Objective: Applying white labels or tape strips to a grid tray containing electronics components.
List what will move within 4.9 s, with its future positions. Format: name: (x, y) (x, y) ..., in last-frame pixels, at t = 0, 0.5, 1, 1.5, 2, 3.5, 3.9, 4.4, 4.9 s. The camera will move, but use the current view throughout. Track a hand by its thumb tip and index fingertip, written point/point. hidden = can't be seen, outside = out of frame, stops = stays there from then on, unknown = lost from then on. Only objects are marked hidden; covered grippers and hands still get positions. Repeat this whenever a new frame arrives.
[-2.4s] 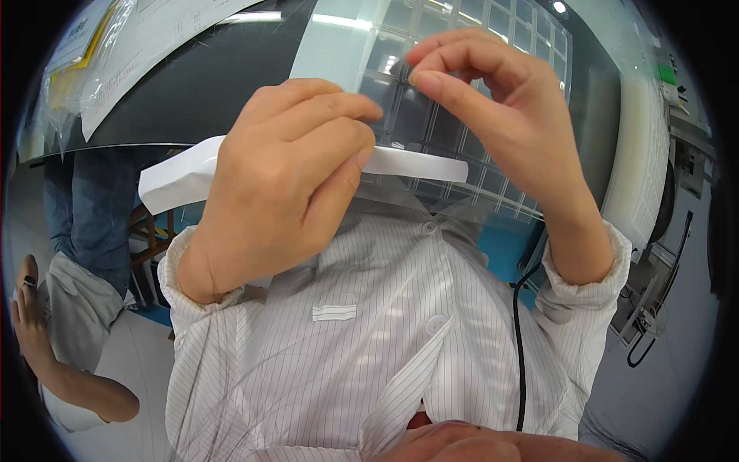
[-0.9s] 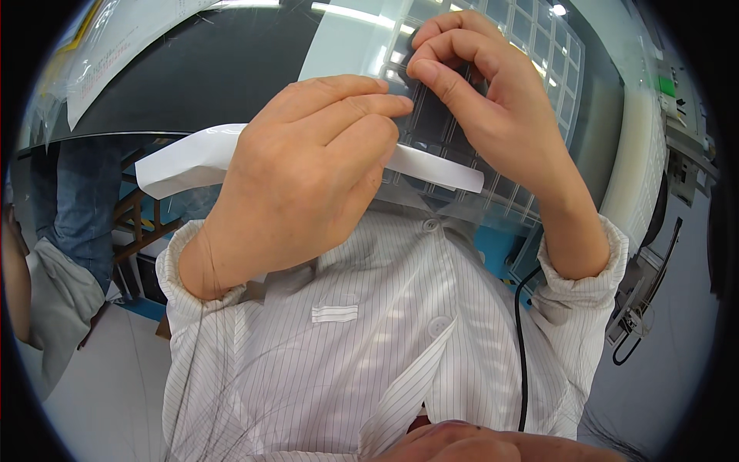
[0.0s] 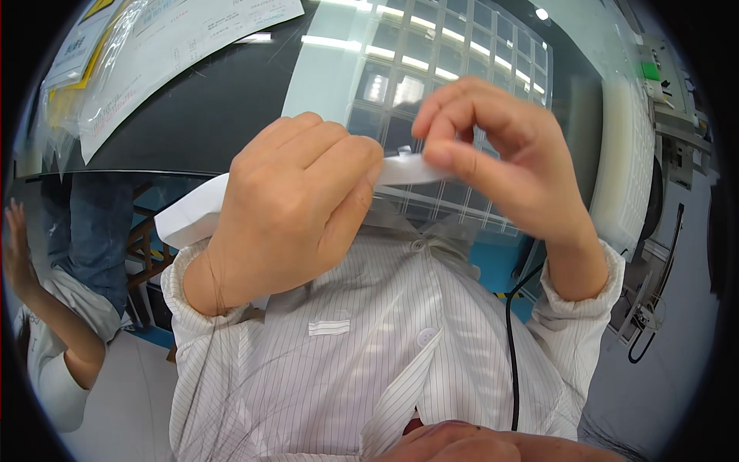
white backing paper strip: (395, 171) (384, 149) (410, 160) (413, 157) (415, 158) (387, 163) (383, 150) stops
left hand: (359, 175)/(361, 172) (350, 146)/(357, 143) (380, 150)/(385, 146) (385, 143)/(387, 141) (386, 144)/(390, 144) (362, 156)/(365, 150) (354, 137)/(358, 133) (345, 130)/(351, 127) (348, 130)/(353, 130)
right hand: (429, 158)/(437, 150) (419, 143)/(421, 134) (431, 62)/(437, 74) (429, 68)/(438, 75) (447, 88)/(453, 84) (418, 161)/(416, 149) (396, 52)/(402, 61) (385, 58)/(392, 62) (396, 68)/(395, 60)

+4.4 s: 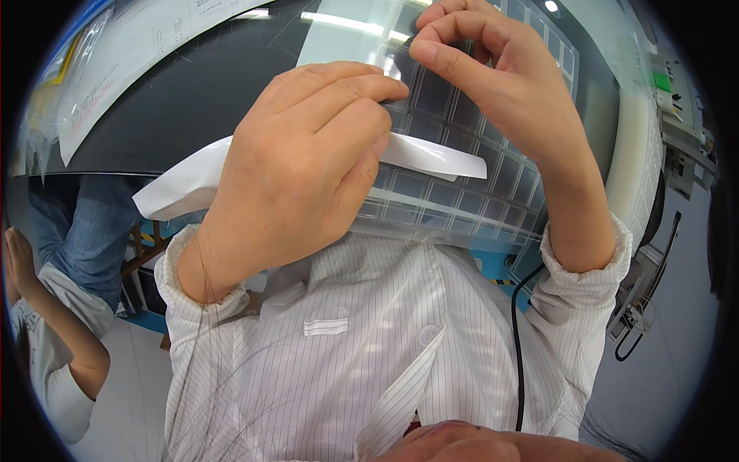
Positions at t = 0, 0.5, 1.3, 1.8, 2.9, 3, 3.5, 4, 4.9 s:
white backing paper strip: (400, 150) (404, 153) (404, 152) (405, 152) (419, 285) (404, 282) (391, 234) (414, 231) (492, 242)
clear plastic grid tray: (455, 118) (455, 118) (455, 118) (455, 118) (455, 118) (455, 118) (470, 99) (467, 88) (465, 85)
left hand: (363, 132)/(372, 129) (367, 133)/(373, 133) (369, 132)/(377, 130) (373, 134)/(379, 130) (407, 282)/(406, 272) (393, 278)/(392, 267) (370, 241)/(373, 239) (399, 228)/(401, 223) (470, 228)/(479, 224)
right hand: (414, 48)/(420, 54) (438, 70)/(435, 58) (439, 70)/(438, 64) (421, 56)/(427, 50) (569, 250)/(570, 251) (566, 263)/(566, 263) (563, 261)/(561, 263) (562, 214)/(561, 218) (523, 146)/(523, 148)

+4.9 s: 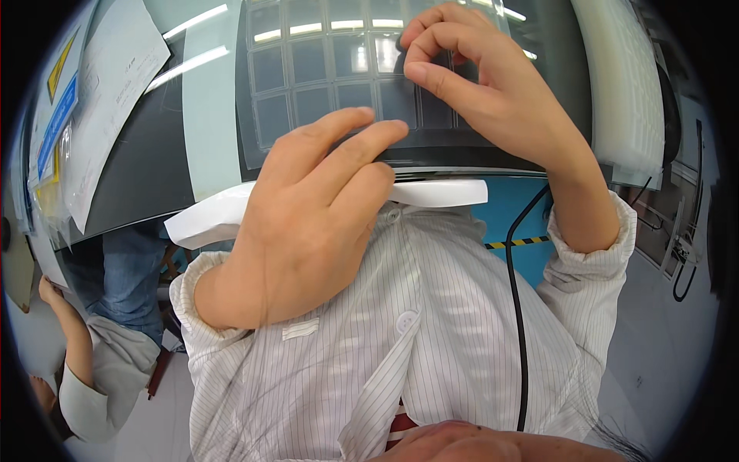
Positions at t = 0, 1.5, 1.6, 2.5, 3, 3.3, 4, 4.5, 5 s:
white backing paper strip: (403, 193) (395, 179) (393, 178) (363, 186) (368, 196) (357, 181) (337, 160) (335, 160) (356, 160)
left hand: (369, 185)/(372, 178) (368, 169)/(369, 167) (368, 169)/(368, 166) (328, 188)/(336, 175) (331, 191)/(335, 182) (330, 171)/(326, 168) (306, 153)/(304, 148) (304, 153)/(302, 150) (326, 153)/(323, 146)
right hand: (412, 73)/(423, 76) (409, 91)/(416, 85) (404, 84)/(414, 79) (410, 171)/(401, 167) (387, 71)/(397, 71) (342, 68)/(350, 66) (312, 61)/(323, 53) (323, 71)/(331, 72) (356, 81)/(365, 75)

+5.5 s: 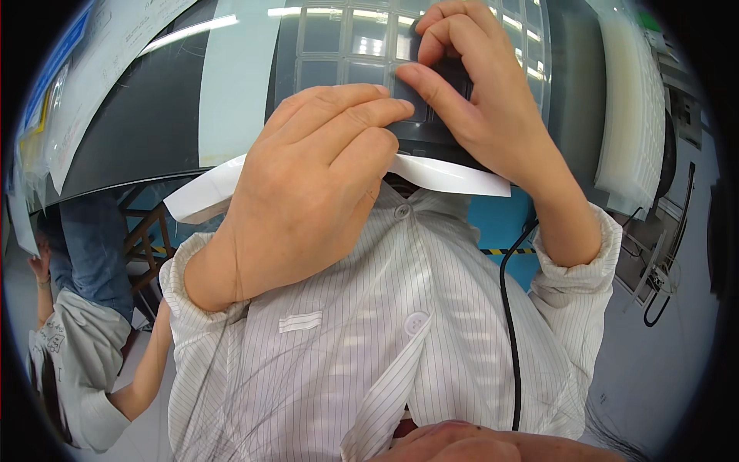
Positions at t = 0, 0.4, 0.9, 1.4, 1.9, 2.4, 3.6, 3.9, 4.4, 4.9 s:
white backing paper strip: (409, 170) (389, 151) (377, 155) (393, 157) (378, 164) (387, 160) (395, 156) (358, 157) (364, 157) (353, 153)
left hand: (375, 157)/(377, 149) (352, 149)/(358, 137) (336, 153)/(341, 141) (350, 152)/(357, 141) (349, 151)/(348, 143) (349, 143)/(350, 135) (350, 145)/(356, 133) (334, 144)/(340, 134) (320, 150)/(327, 141) (312, 142)/(315, 136)
right hand: (411, 69)/(428, 66) (428, 133)/(427, 125) (416, 106)/(414, 100) (432, 146)/(436, 134) (402, 62)/(403, 60) (409, 73)/(409, 64) (400, 53)/(406, 51) (387, 142)/(377, 128) (384, 47)/(388, 44) (354, 50)/(362, 46)

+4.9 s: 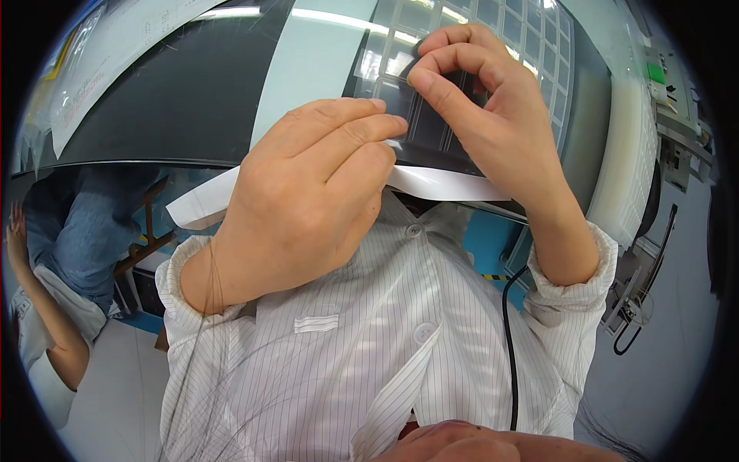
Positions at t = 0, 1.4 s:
right hand: (415, 83)/(419, 79) (439, 73)/(445, 53)

